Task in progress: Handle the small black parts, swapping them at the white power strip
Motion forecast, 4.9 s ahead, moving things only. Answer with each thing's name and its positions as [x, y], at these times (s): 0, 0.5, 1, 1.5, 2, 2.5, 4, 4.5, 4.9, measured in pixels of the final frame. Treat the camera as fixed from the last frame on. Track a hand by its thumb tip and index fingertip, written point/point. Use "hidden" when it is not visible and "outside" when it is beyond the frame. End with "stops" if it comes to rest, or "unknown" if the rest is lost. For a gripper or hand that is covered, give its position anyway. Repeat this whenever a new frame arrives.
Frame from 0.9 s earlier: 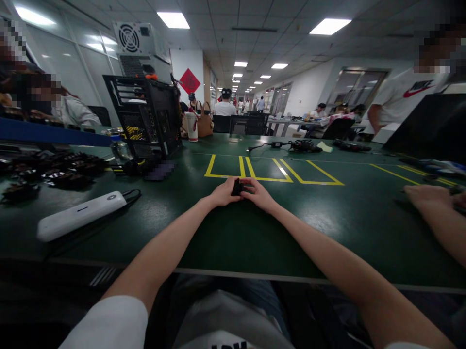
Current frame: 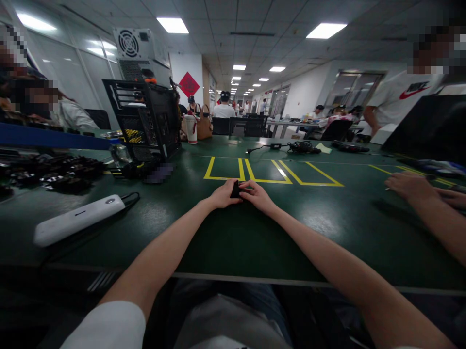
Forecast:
small black plastic part: [236, 190] [236, 189] [240, 192] [236, 247] [122, 248] [114, 240] [241, 190] stops
left hand: [242, 201]/[239, 181] [242, 201]/[239, 182] [242, 200]/[238, 182] [237, 261]/[252, 234] [136, 251]/[141, 233] [134, 247]/[138, 226] [242, 200]/[246, 181] stops
right hand: [242, 195]/[241, 188] [243, 196]/[243, 190] [243, 202]/[242, 188] [240, 256]/[243, 223] [275, 243]/[274, 231] [306, 243]/[306, 235] [244, 196]/[245, 186] stops

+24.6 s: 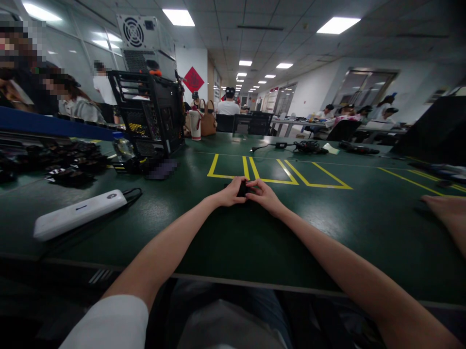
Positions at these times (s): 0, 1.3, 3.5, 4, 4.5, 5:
right hand: [248, 196]/[249, 187] [250, 198]/[249, 189] [291, 247]/[287, 236] [248, 184]/[248, 184] stops

